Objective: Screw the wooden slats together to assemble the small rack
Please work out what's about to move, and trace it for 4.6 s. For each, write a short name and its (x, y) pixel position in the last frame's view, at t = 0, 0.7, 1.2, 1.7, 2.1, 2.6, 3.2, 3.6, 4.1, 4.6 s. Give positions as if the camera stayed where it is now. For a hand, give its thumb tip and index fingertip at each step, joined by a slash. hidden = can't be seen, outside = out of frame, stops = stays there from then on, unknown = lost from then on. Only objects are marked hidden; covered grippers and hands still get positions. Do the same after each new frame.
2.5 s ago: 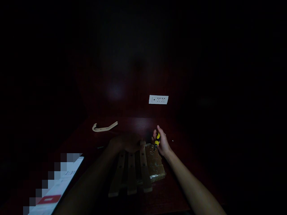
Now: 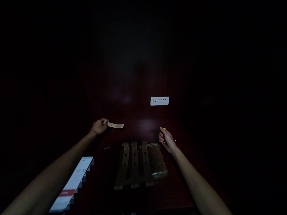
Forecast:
yellow and black screwdriver: (164, 128) (180, 154) (174, 171) (172, 173) (171, 175) stops
curved wooden slat: (113, 125) (162, 148) (158, 159) (155, 158) (155, 158) (155, 159) stops
left hand: (108, 124)/(108, 122) (157, 132)/(160, 132) (162, 143)/(157, 141) (160, 139)/(154, 144) (160, 140)/(156, 144) (161, 141)/(159, 144) (160, 141)/(154, 147) (160, 142)/(155, 149) (159, 142)/(156, 148) (156, 148)/(152, 146)
right hand: (161, 127)/(162, 132) (172, 152)/(165, 153) (163, 170)/(159, 165) (161, 173)/(157, 168) (162, 174)/(159, 169) stops

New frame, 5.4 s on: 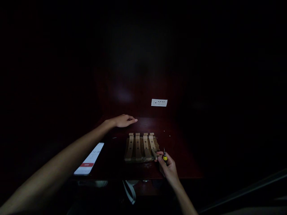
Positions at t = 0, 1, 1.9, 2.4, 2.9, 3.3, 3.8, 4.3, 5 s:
yellow and black screwdriver: (165, 158) (174, 161) (178, 154) (168, 137) (166, 141) (164, 143) (160, 145) (161, 141) (160, 142)
small metal screw: hidden hidden (127, 122) (159, 135) (157, 141) hidden hidden hidden hidden
left hand: (137, 120)/(136, 121) (114, 138)/(115, 137) (127, 123)/(127, 122) (159, 137)/(158, 135) (145, 142)/(152, 144) (146, 145)/(154, 147) stops
right hand: (159, 157)/(157, 153) (169, 160)/(166, 154) (172, 152)/(170, 148) (161, 136)/(160, 133) (161, 141)/(159, 140) (159, 143)/(157, 144) (156, 145)/(154, 148) (156, 142)/(154, 142) (156, 141)/(154, 142)

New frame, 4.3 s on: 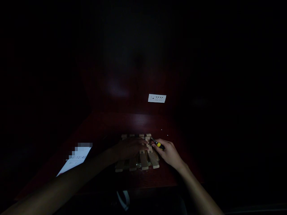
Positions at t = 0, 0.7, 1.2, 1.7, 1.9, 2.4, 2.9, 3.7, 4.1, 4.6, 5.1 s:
left hand: (141, 150)/(149, 150) (140, 150)/(149, 149) (140, 151)/(149, 149) (142, 151)/(149, 149) (142, 152)/(149, 150) (134, 149)/(146, 146) (140, 151)/(151, 150) (144, 144)/(146, 144) (148, 146)/(147, 144) stops

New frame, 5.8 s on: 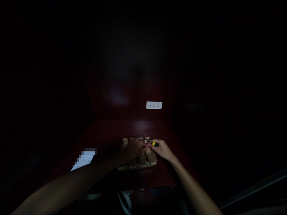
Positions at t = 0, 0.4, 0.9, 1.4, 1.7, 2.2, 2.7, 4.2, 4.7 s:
yellow and black screwdriver: (154, 143) (154, 144) (153, 142) (153, 142) (153, 142) (153, 142) (154, 143) (154, 134) (152, 135)
right hand: (149, 144)/(149, 146) (149, 145)/(148, 146) (149, 144)/(148, 146) (148, 143)/(149, 146) (149, 144)/(149, 146) (149, 144)/(149, 147) (149, 144)/(150, 147) (149, 134)/(155, 139) (148, 136)/(154, 140)

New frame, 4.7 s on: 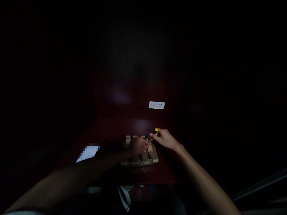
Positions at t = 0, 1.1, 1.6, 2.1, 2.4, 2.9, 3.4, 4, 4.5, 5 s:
right hand: (151, 135)/(156, 139) (150, 134)/(154, 140) (150, 134)/(153, 140) (149, 134)/(153, 141) (149, 133)/(153, 139) (149, 132)/(151, 138) stops

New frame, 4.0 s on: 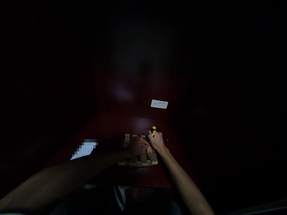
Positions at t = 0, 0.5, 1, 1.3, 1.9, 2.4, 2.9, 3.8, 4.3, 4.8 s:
right hand: (149, 132)/(149, 138) (149, 131)/(149, 137) (148, 131)/(150, 138) (149, 131)/(150, 139) (150, 132)/(150, 138) (150, 132)/(151, 139) (147, 133)/(150, 139) (152, 137)/(153, 136) stops

